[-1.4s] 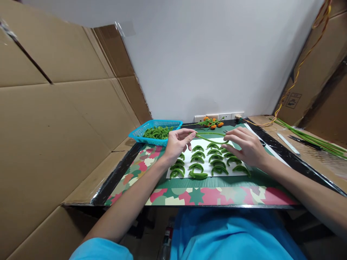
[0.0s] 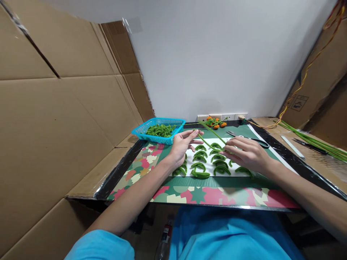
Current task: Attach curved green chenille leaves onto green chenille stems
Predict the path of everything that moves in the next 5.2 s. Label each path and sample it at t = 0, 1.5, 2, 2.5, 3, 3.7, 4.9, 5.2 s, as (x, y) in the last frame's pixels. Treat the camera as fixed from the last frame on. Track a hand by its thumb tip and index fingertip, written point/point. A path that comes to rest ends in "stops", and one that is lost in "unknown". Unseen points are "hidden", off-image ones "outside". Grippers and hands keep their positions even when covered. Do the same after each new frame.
left hand: (200, 130)/(200, 133) (200, 129)/(197, 133) (200, 130)/(197, 129) (198, 130)/(197, 132) (197, 129)/(196, 131) (198, 129)/(196, 131) (198, 129)/(196, 131) (195, 128)/(193, 129)
right hand: (223, 153)/(224, 153) (224, 155)/(225, 157) (224, 154)/(225, 156) (225, 154)/(224, 156) (227, 151)/(225, 153) (229, 149)/(227, 151) (228, 145)/(227, 143) (228, 146)/(228, 145)

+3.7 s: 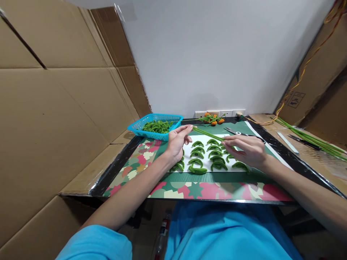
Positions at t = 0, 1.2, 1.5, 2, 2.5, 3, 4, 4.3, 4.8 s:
green chenille stem pieces: (209, 134) (208, 133) (207, 133) (207, 133) (208, 133) (208, 133) (199, 121) (216, 124) (211, 126)
left hand: (195, 125)/(193, 127) (195, 125)/(193, 127) (192, 124)/(190, 125) (193, 124)/(191, 126) (193, 124)/(191, 126) (193, 124)/(191, 125) (206, 116)/(210, 122) (212, 126)/(204, 140) (205, 125)/(206, 135)
right hand: (226, 145)/(224, 148) (225, 141)/(224, 139) (225, 142)/(225, 142) (224, 143)/(222, 140) (225, 139)/(224, 140) (226, 139)/(224, 141) (213, 149)/(214, 143) (214, 136)/(205, 131) (223, 126)/(217, 124)

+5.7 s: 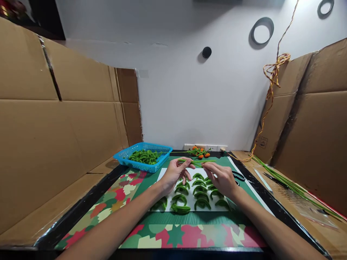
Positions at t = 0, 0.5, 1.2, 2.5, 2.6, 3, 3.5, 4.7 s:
green chenille stem pieces: (195, 163) (197, 156) (201, 157) (202, 165) (202, 166) stops
left hand: (193, 159)/(192, 162) (192, 158)/(193, 164) (196, 159)/(197, 168) (200, 165)/(199, 164) (199, 165)/(198, 159) (200, 168)/(200, 162) (200, 166)/(199, 165) (203, 167)/(198, 171)
right hand: (207, 168)/(201, 167) (209, 168)/(207, 164) (208, 167)/(206, 169) (205, 170)/(206, 170) (205, 171)/(206, 172) (204, 172)/(205, 173) (204, 171)/(205, 173) (205, 170)/(205, 165)

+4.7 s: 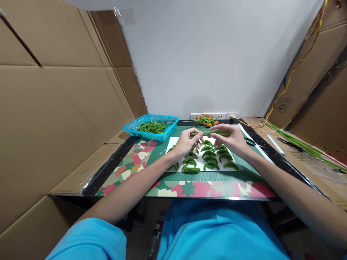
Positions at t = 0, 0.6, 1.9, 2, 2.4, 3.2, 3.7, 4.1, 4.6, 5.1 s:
green chenille stem pieces: (208, 134) (208, 134) (210, 131) (209, 132) (208, 131) (209, 135) (208, 141) (209, 137) stops
left hand: (208, 133)/(202, 138) (204, 130)/(201, 135) (209, 134)/(202, 136) (208, 133)/(202, 136) (207, 133)/(201, 136) (211, 137)/(203, 138) (213, 143)/(205, 142) (210, 136)/(205, 139) (211, 139)/(205, 140) (210, 142)/(206, 142)
right hand: (210, 136)/(210, 131) (210, 138)/(209, 134) (209, 134)/(207, 140) (209, 134)/(206, 138) (213, 137)/(207, 137) (212, 138)/(210, 138) (211, 143)/(208, 144) (212, 138)/(210, 137) (213, 140)/(208, 139) (214, 139)/(210, 143)

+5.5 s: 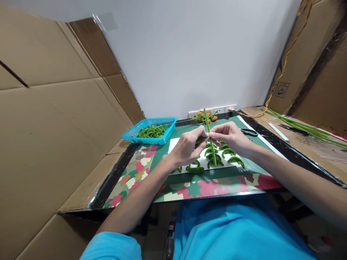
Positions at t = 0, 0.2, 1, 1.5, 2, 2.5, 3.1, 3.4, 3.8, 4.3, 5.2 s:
green chenille stem pieces: (209, 136) (212, 139) (210, 137) (210, 133) (211, 132) (215, 130) (215, 130) (216, 135) (213, 134) (219, 124) (210, 136)
left hand: (207, 140)/(205, 142) (207, 141)/(205, 144) (213, 139)/(204, 140) (206, 139)/(206, 144) (213, 135)/(208, 136) (207, 130)/(202, 136) (207, 131)/(204, 132) (210, 136)/(206, 134) (204, 129)/(203, 132) (207, 131)/(207, 128) (209, 135)/(207, 137)
right hand: (208, 137)/(212, 141) (208, 136)/(214, 140) (214, 138)/(209, 139) (208, 134)/(211, 139) (209, 130)/(217, 136) (209, 131)/(220, 138) (211, 131)/(212, 136) (210, 132)/(214, 140) (209, 134)/(211, 140) (215, 124)/(215, 129) (204, 144)/(207, 148)

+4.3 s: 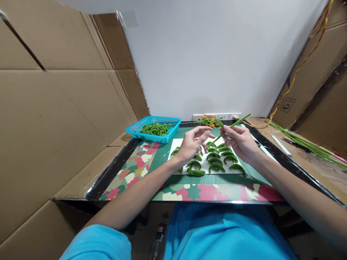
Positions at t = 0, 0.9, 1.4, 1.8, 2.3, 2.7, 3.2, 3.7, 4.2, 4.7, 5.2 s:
green chenille stem pieces: (227, 129) (216, 140) (220, 141) (217, 142) (216, 140) (213, 137) (209, 135) (209, 135) (211, 138) (209, 138) (209, 140)
left hand: (214, 134)/(213, 132) (216, 138)/(212, 140) (221, 144)/(216, 149) (224, 146)/(217, 148) (222, 144)/(215, 145) (220, 139)/(214, 138) (216, 136)/(211, 137) (214, 134)/(210, 139) (219, 138)/(213, 141) (216, 136)/(211, 140) (217, 139)/(211, 141)
right hand: (223, 129)/(221, 133) (209, 147)/(211, 151) (212, 145)/(222, 153) (218, 134)/(226, 147) (218, 135)/(220, 138) (220, 133)/(220, 127) (215, 139)/(214, 136) (214, 137)/(215, 136) (216, 135)/(217, 130) (216, 138)/(215, 132) (213, 141)/(213, 143)

